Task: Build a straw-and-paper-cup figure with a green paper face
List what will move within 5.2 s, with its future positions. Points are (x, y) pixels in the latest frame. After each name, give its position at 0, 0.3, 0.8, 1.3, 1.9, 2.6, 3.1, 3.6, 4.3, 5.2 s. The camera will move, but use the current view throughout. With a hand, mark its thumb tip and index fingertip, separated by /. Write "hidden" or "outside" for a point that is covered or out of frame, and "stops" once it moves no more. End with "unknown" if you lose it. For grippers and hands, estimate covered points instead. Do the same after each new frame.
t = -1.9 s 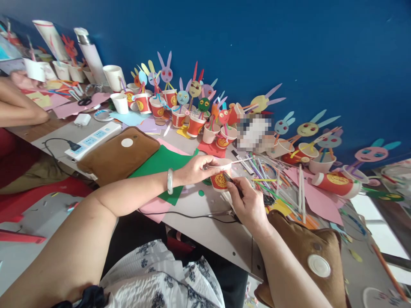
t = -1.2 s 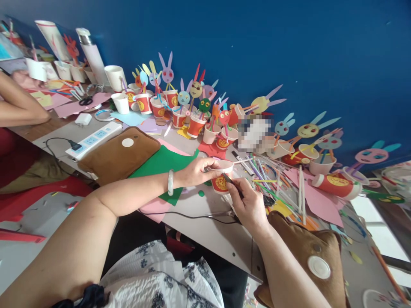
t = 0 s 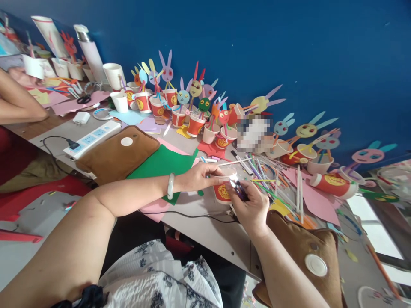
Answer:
red paper cup with yellow emblem: (224, 186) (226, 183) (225, 183) (224, 170) (227, 170) (228, 168) (233, 169) (233, 166) (230, 162) (229, 164)
small purple-handled scissors: (238, 189) (238, 190) (238, 191) (238, 201) (247, 185) (241, 184) (229, 191) stops
left hand: (231, 182)/(227, 183) (230, 185)/(225, 186) (228, 186)/(227, 187) (221, 163)/(217, 164) (223, 171)/(219, 172) (224, 164)/(215, 172) (223, 173)/(217, 176) stops
right hand: (229, 185)/(231, 185) (232, 187)/(230, 183) (230, 188)/(231, 185) (230, 194)/(231, 187) (234, 179)/(241, 173) (232, 183)/(230, 189) (229, 179)/(220, 191) stops

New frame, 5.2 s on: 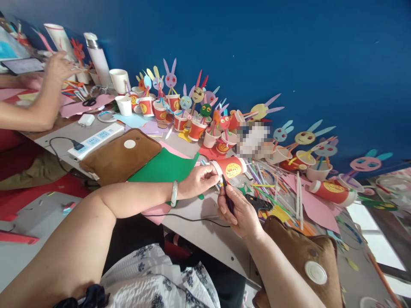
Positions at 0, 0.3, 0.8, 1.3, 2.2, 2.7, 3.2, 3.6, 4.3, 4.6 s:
red paper cup with yellow emblem: (229, 169) (231, 170) (230, 171) (231, 171) (232, 171) (230, 172) (219, 183) (219, 184) (220, 181) (220, 181)
small purple-handled scissors: (228, 197) (228, 197) (228, 196) (228, 197) (229, 195) (230, 189) stops
left hand: (224, 177)/(216, 182) (224, 177)/(214, 182) (224, 177)/(214, 181) (222, 178)/(214, 182) (224, 182)/(218, 180) (220, 171)/(214, 171) (224, 173)/(224, 176) (226, 174)/(221, 177) stops
right hand: (227, 183)/(221, 193) (226, 183)/(222, 195) (227, 183)/(221, 195) (228, 183)/(222, 196) (229, 182)/(222, 194) (227, 191)/(227, 198) (228, 185)/(228, 186) (227, 186)/(229, 188) (227, 186)/(229, 190) (227, 186)/(230, 192)

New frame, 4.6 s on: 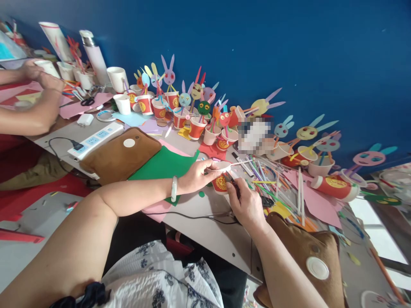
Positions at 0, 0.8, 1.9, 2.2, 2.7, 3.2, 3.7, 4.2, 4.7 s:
red paper cup with yellow emblem: (220, 178) (221, 169) (221, 182) (219, 183) (217, 186) (216, 187) (211, 190) (211, 190) (209, 193)
small purple-handled scissors: (233, 184) (231, 181) (235, 183) (234, 184) (232, 184) (231, 183) (228, 185) (228, 185) (225, 186)
left hand: (226, 172)/(219, 174) (227, 175)/(216, 178) (225, 174)/(216, 176) (224, 175)/(216, 176) (223, 175)/(215, 176) (222, 175)/(215, 175) (217, 177)/(214, 178) (216, 177)/(213, 178) (211, 180)/(212, 180)

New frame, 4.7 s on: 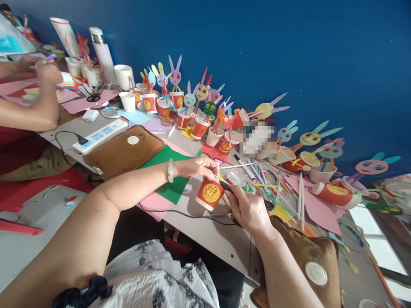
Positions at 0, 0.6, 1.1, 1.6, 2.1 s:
red paper cup with yellow emblem: (211, 192) (210, 194) (214, 190) (211, 160) (208, 151)
small purple-handled scissors: (227, 187) (227, 188) (236, 190) (219, 194) hidden
left hand: (214, 180)/(214, 180) (213, 180)/(213, 179) (221, 179)/(216, 177) (216, 154)/(208, 156) (211, 158)/(208, 162)
right hand: (227, 191)/(229, 194) (228, 193)/(229, 194) (229, 190)/(232, 186) (216, 194)/(216, 190) (211, 189)/(211, 190)

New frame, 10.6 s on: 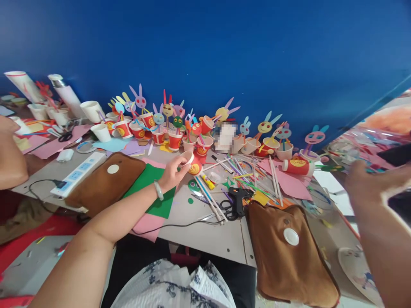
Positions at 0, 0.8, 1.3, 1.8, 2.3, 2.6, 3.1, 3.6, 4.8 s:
red paper cup with yellow emblem: (193, 164) (189, 163) (193, 170) (203, 184) (204, 185) (204, 184) (204, 184) (202, 179) (202, 179)
bunch of white and blue straws: (209, 197) (208, 197) (237, 167) (253, 162) (258, 164) (247, 164) (257, 187) (258, 197) (247, 206)
left hand: (190, 165)/(187, 168) (181, 152)/(183, 153) (191, 163)/(185, 167) (203, 194)/(197, 191) (208, 202)/(206, 166) (210, 200)/(205, 168) (209, 201)/(205, 168) (209, 194)/(201, 168) (209, 196)/(204, 168)

